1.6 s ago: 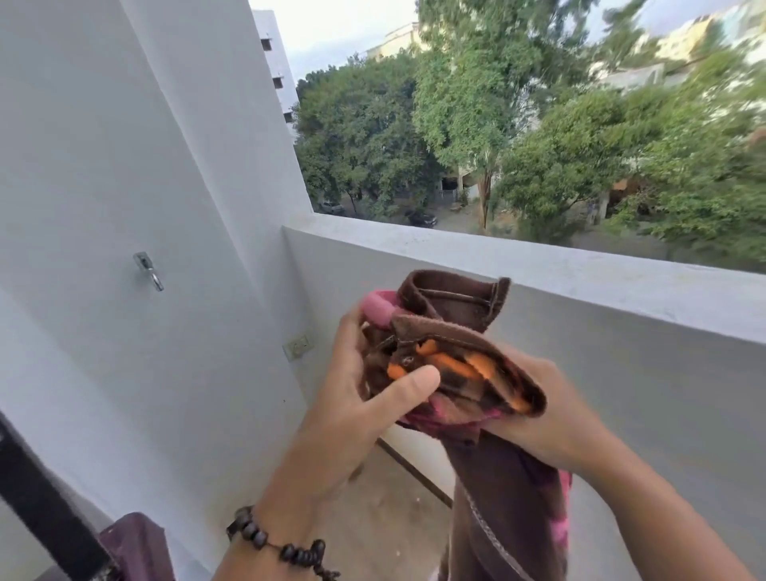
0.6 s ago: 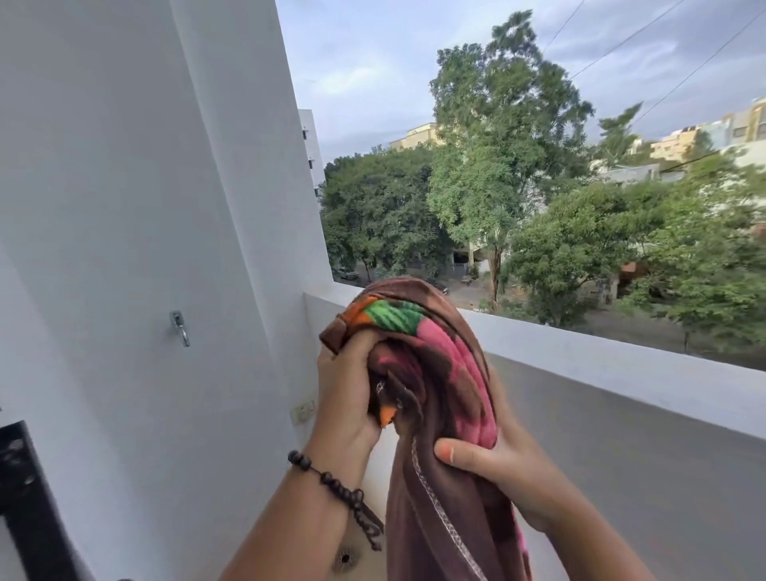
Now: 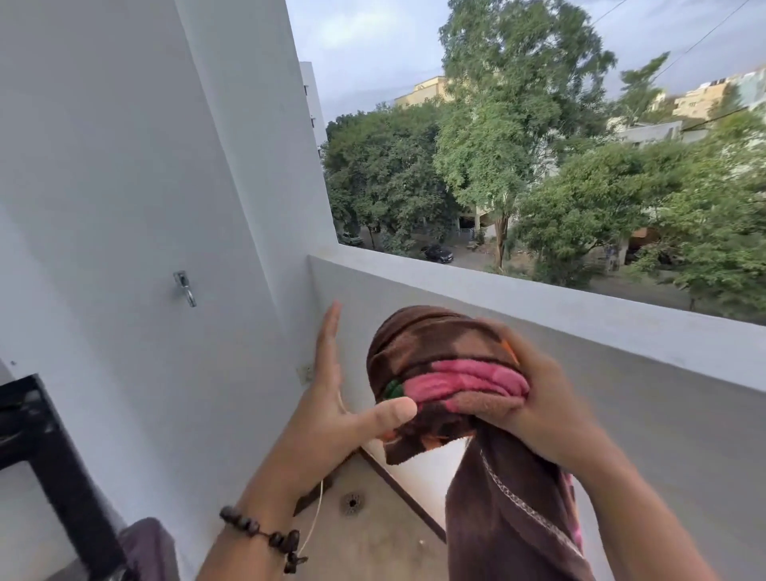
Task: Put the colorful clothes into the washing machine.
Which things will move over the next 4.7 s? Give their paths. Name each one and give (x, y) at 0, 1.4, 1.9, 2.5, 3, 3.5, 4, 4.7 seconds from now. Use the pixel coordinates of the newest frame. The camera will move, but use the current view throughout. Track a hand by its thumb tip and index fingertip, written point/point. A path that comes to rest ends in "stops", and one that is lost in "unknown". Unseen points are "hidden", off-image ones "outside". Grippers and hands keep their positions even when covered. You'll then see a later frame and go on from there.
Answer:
brown floral blanket: (461, 401) (458, 453) (448, 440) (447, 410) (449, 471) (424, 391) (457, 429) (445, 421)
left hand: (424, 410)/(341, 295) (473, 475)/(399, 320) (432, 408)/(409, 349) (423, 429)/(378, 368) (456, 466)/(434, 356) (388, 364)/(336, 330) (426, 470)/(327, 321) (380, 385)/(348, 340)
right hand: (456, 406)/(463, 323) (469, 437)/(444, 373) (467, 485)/(478, 344) (471, 427)/(488, 357) (441, 462)/(441, 362) (487, 470)/(469, 375) (476, 428)/(482, 344) (510, 448)/(520, 331)

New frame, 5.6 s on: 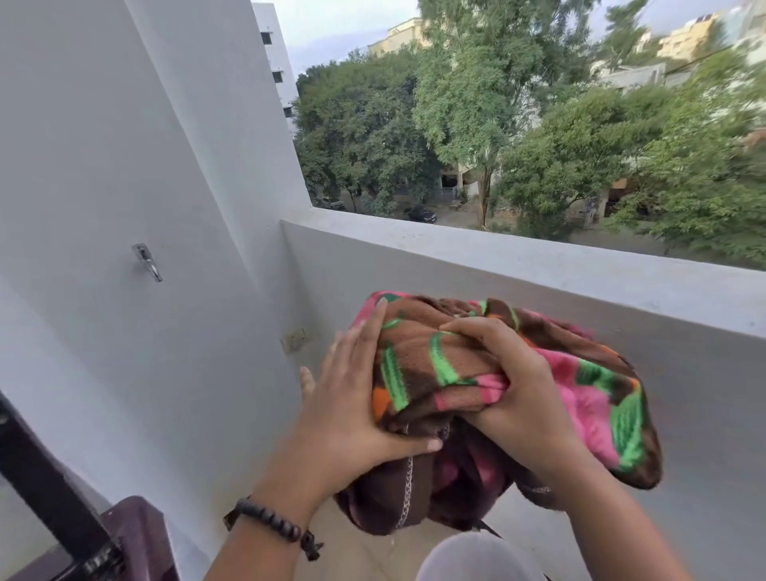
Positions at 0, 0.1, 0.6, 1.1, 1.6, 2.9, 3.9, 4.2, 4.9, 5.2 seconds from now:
brown floral blanket: (467, 401) (467, 409) (401, 375) (409, 362) (436, 409) (415, 396) outside outside outside outside
left hand: (451, 449)/(387, 293) (447, 430)/(394, 314) (330, 368)/(294, 316) (363, 382)/(316, 335) (424, 475)/(363, 308) (376, 380)/(356, 343) outside outside outside outside
right hand: (438, 386)/(445, 329) (434, 385)/(447, 321) (469, 410)/(485, 283) (474, 394)/(482, 323) (470, 395)/(472, 332) (496, 418)/(488, 354) outside outside outside outside

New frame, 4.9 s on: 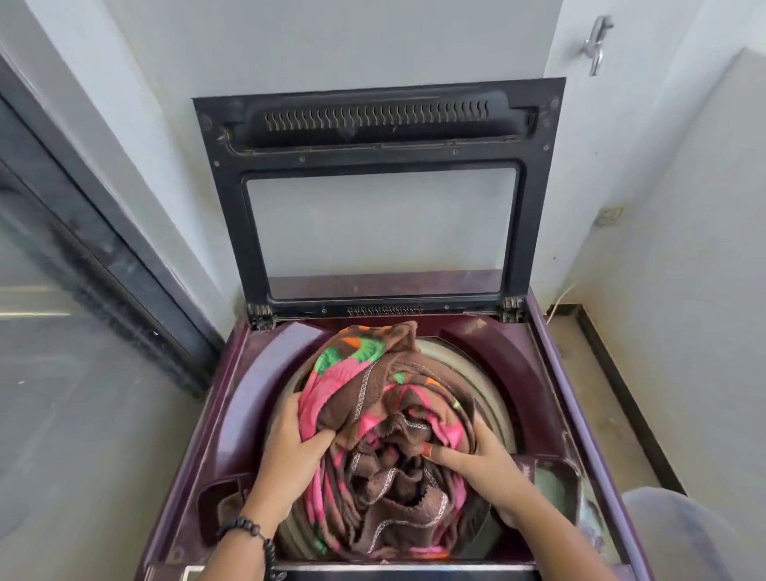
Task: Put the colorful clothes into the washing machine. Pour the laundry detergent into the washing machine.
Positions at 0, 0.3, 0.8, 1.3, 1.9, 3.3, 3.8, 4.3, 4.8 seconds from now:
brown floral blanket: (385, 441) (390, 442) (414, 422) (422, 422) (424, 431) (411, 419) stops
left hand: (332, 432)/(326, 394) (343, 421)/(335, 398) (442, 432)/(428, 412) (422, 449)/(411, 407) (410, 452)/(404, 403) (583, 443)/(533, 366) outside outside unknown
right hand: (422, 462)/(434, 408) (431, 436)/(445, 397) (427, 456)/(438, 402) (430, 460)/(439, 403) (436, 485)/(433, 413) (580, 433)/(614, 377) outside outside unknown

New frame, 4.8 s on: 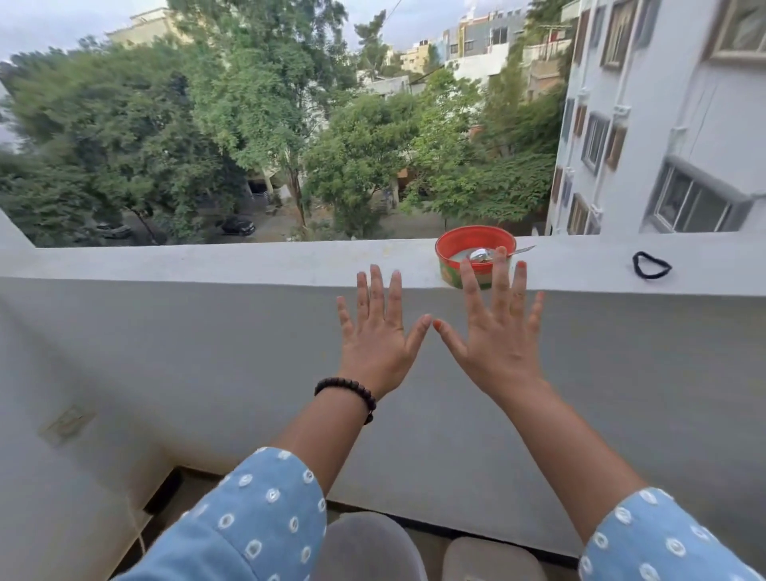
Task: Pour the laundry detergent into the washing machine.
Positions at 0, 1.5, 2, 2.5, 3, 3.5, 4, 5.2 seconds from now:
red and green detergent bowl: (475, 255) (386, 314) (258, 432) outside outside outside outside outside
metal spoon: (493, 253) (406, 309) (272, 426) (151, 556) outside outside outside outside
left hand: (427, 314)/(394, 266) (355, 304)/(374, 317) (233, 437)/(240, 435) outside/(101, 580) outside outside unknown
right hand: (435, 321)/(468, 261) (373, 349)/(392, 298) (297, 444)/(278, 395) (203, 526)/(180, 537) outside outside outside outside

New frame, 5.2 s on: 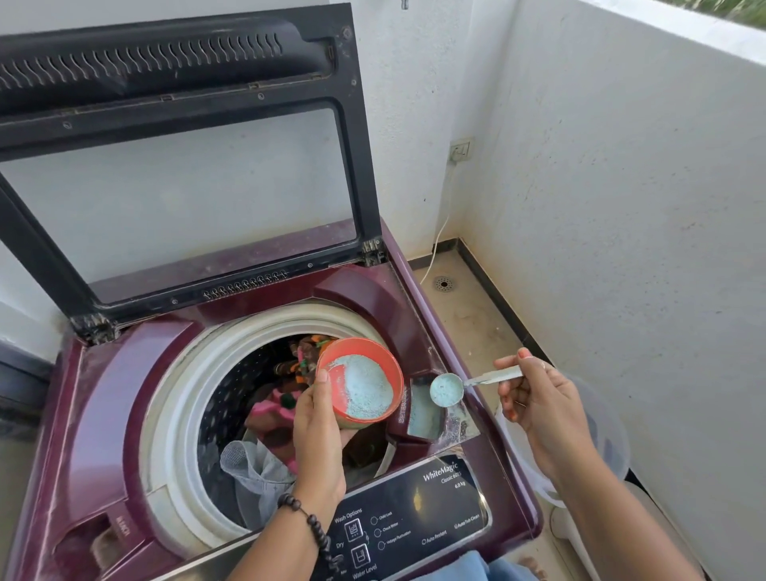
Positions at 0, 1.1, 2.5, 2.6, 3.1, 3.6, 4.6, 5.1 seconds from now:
red and green detergent bowl: (359, 382) (362, 385) (366, 390) (366, 391) (367, 390) (366, 389) (367, 389) (376, 389)
metal spoon: (475, 381) (480, 390) (473, 389) (473, 392) (470, 399) (457, 400) (402, 393) (412, 389)
left hand: (321, 370)/(334, 370) (325, 373)/(333, 373) (334, 373)/(342, 378) stops
right hand: (521, 351)/(493, 366) (520, 354)/(495, 377) (510, 350)/(488, 378) (511, 349)/(487, 379) (504, 353)/(482, 380) (484, 359)/(476, 392) (427, 398)/(409, 392) (455, 375)/(436, 379)

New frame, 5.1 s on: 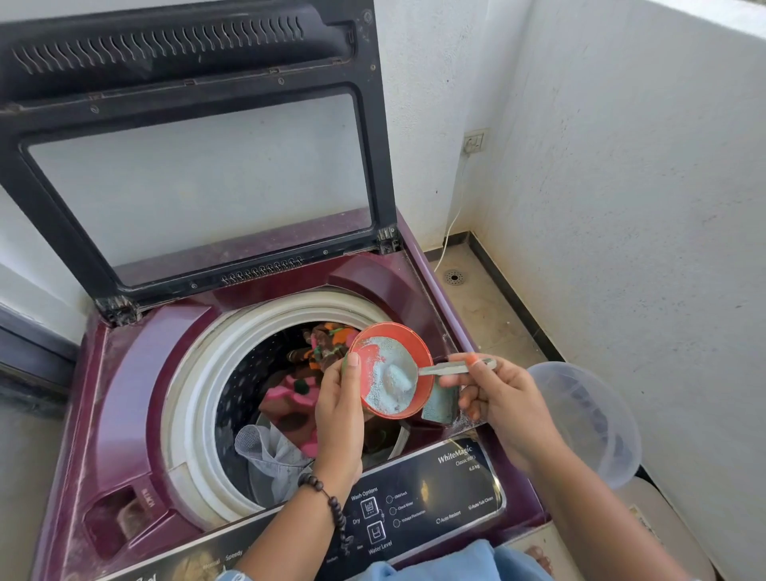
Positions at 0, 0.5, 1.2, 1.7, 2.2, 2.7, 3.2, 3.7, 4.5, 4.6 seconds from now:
red and green detergent bowl: (389, 370) (392, 373) (381, 372) (379, 370) (378, 369) (382, 370) (384, 372) (391, 372) (509, 344) (529, 335)
metal spoon: (425, 371) (443, 369) (489, 370) (486, 375) (485, 376) (486, 375) (460, 361) (421, 370) (546, 346) (567, 338)
left hand: (354, 355)/(362, 352) (353, 359)/(363, 355) (343, 358)/(356, 358) (341, 354)/(355, 355) (342, 354)/(355, 354) (344, 354)/(356, 354) (347, 353)/(359, 356) (348, 352)/(366, 352) (465, 316)/(489, 325) (486, 306)/(507, 314)
right hand: (468, 359)/(449, 362) (485, 357)/(467, 361) (527, 351)/(509, 359) (523, 349)/(502, 363) (520, 348)/(498, 365) (521, 346)/(499, 365) (502, 343)/(481, 350) (446, 366)/(442, 356) (502, 404)/(538, 304) (520, 393)/(559, 298)

